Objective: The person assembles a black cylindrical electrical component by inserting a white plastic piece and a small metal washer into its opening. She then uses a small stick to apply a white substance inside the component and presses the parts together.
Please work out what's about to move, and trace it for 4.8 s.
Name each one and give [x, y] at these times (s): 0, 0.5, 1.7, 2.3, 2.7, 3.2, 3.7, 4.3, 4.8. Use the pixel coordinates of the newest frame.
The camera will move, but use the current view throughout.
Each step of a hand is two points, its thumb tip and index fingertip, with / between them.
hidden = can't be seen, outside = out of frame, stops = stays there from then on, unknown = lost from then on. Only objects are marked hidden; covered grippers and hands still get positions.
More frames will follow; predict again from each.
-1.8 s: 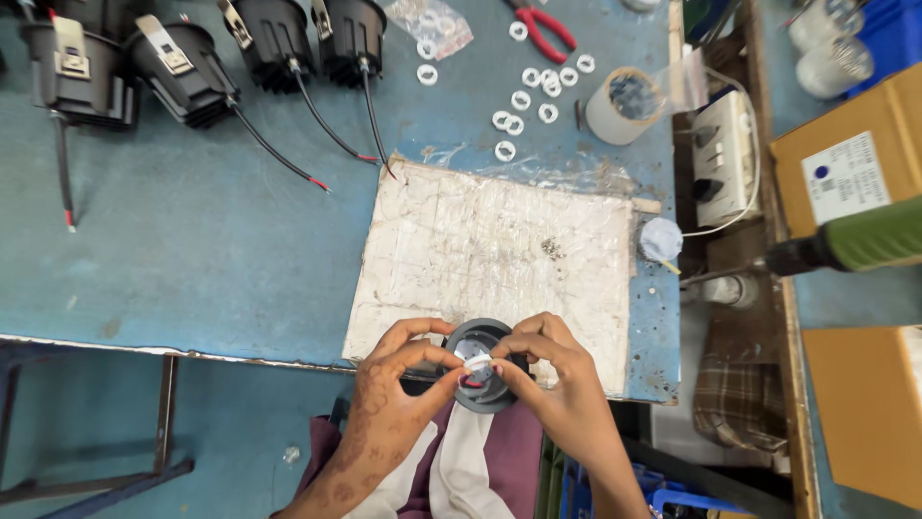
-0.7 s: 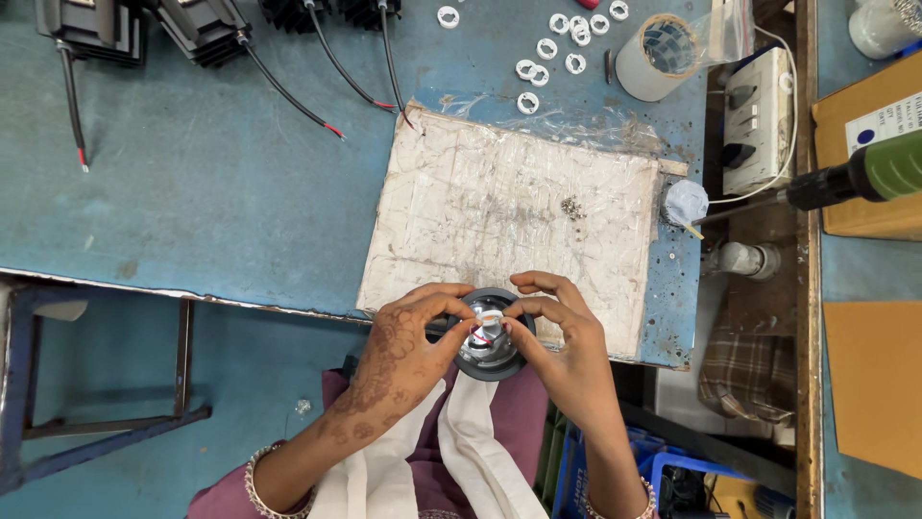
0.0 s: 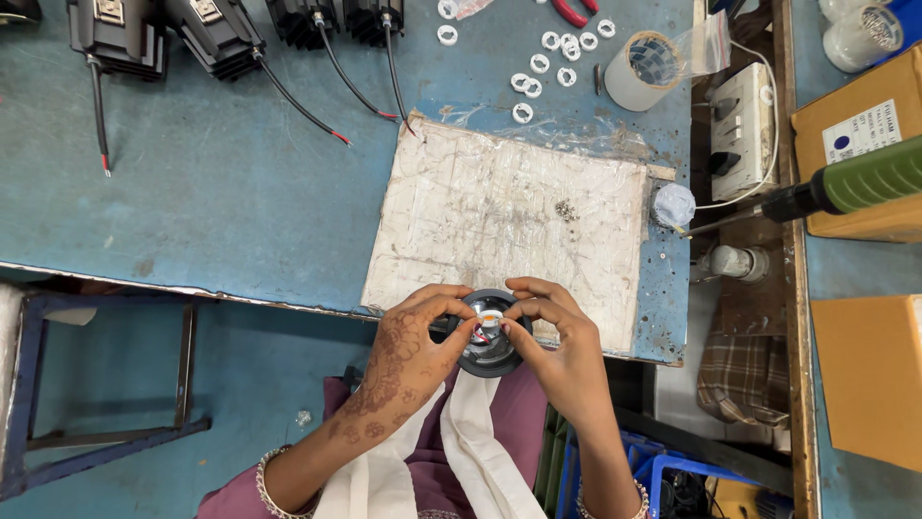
white plastic ring holder: [490, 320] [489, 319] [483, 326] [482, 329] [480, 325] [477, 333] [481, 337] stops
left hand: [473, 326]/[471, 317] [482, 351]/[467, 298] [459, 356]/[459, 339] [456, 353]/[459, 346] [456, 349]/[457, 350] [460, 348]/[457, 338] [463, 351]/[464, 343] [478, 401]/[455, 340] [476, 385]/[480, 340]
right hand: [505, 329]/[505, 317] [506, 328]/[503, 322] [499, 333]/[498, 323] [497, 334]/[498, 322] [497, 332]/[497, 318] [492, 339]/[494, 325] [496, 345]/[496, 335] [496, 340]/[500, 330] [503, 345]/[505, 337]

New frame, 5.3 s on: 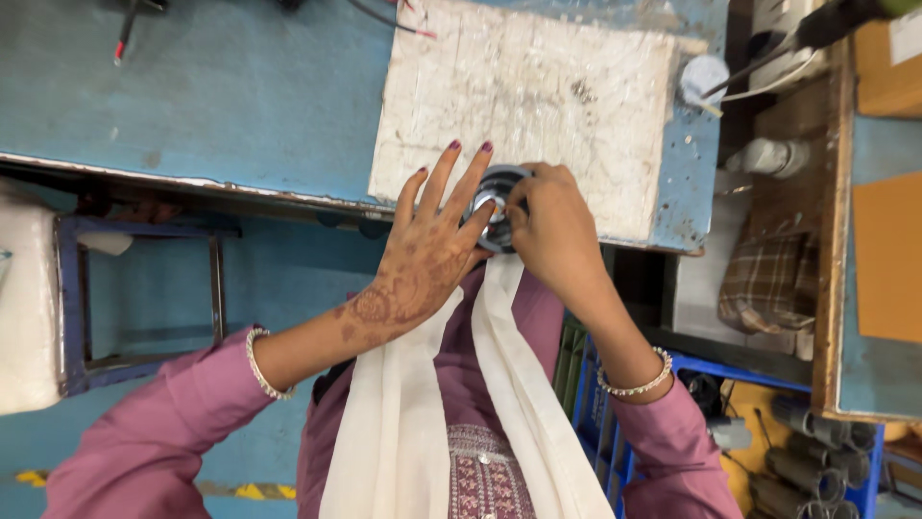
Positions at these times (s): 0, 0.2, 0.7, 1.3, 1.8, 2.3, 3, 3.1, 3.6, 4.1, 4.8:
left hand: [485, 258]/[488, 207] [489, 263]/[484, 210] [503, 265]/[485, 209] [500, 207]/[507, 194] [500, 196]/[515, 176] [504, 194]/[518, 173] [499, 200]/[502, 193] [501, 200]/[502, 196] [490, 208]/[495, 202] stops
right hand: [514, 212]/[512, 208] [515, 215]/[513, 214] [512, 216]/[508, 212] [503, 210]/[512, 202] [507, 211]/[513, 198] [520, 213]/[521, 201] [566, 250]/[570, 245] [528, 262]/[537, 256] [474, 250]/[476, 239] [473, 254]/[480, 233] [522, 278]/[548, 252]

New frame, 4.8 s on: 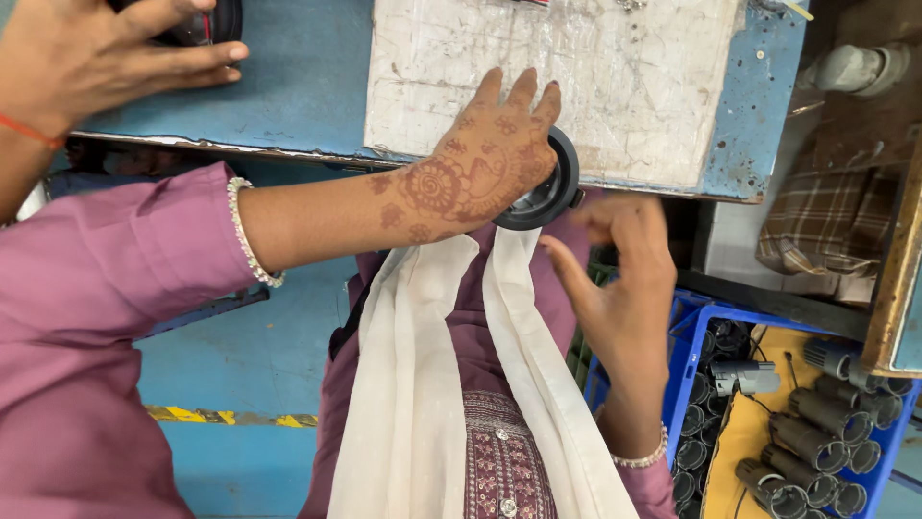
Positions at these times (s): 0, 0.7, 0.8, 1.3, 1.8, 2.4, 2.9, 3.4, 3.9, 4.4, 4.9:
black cylindrical light housing: [529, 177] [519, 174] [517, 173] [515, 171] [519, 175] [524, 171] [553, 168] stops
left hand: [507, 165]/[512, 153] [517, 164]/[524, 146] [517, 163]/[526, 142] [509, 156]/[518, 131] [517, 163]/[522, 143] [515, 165]/[519, 156] [537, 157]/[538, 153] [542, 154]/[546, 135] [542, 160]/[545, 144] stops
right hand: [547, 248]/[580, 218] [543, 219]/[523, 181] [546, 208]/[521, 180] [546, 211]/[520, 177] [546, 217]/[522, 177] [502, 225]/[569, 134] [532, 216]/[570, 121] stops

